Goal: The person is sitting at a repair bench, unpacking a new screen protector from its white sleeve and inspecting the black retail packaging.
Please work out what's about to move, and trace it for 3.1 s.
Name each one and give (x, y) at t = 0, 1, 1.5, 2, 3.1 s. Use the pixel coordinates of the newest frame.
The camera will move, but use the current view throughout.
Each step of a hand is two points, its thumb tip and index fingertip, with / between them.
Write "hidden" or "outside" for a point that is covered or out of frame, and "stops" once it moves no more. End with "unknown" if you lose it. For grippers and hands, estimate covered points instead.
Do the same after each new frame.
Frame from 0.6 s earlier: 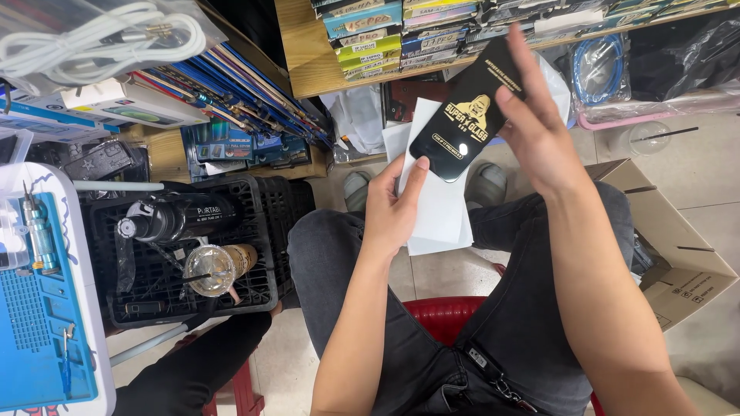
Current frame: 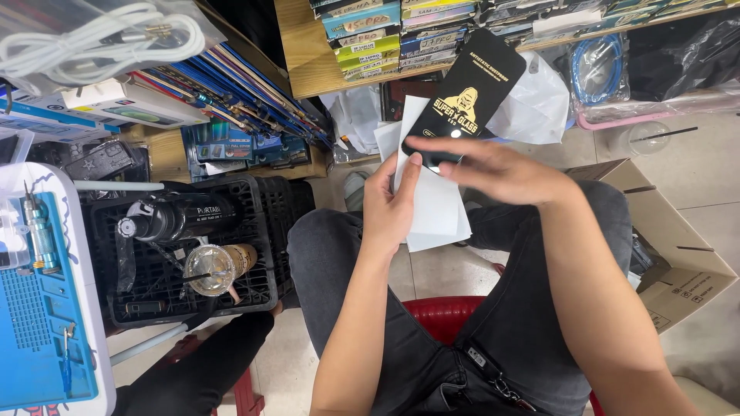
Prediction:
black Super X Glass screen protector: (464, 101) (447, 91) (445, 97) (437, 90) (455, 100)
left hand: (417, 159)/(424, 154) (411, 149)/(417, 145) (404, 153)/(416, 146) (394, 150)/(409, 154) (408, 156)/(420, 147)
right hand: (437, 167)/(408, 144) (445, 167)/(414, 149) (489, 102)/(500, 39) (446, 194)/(409, 165) (437, 191)/(405, 147)

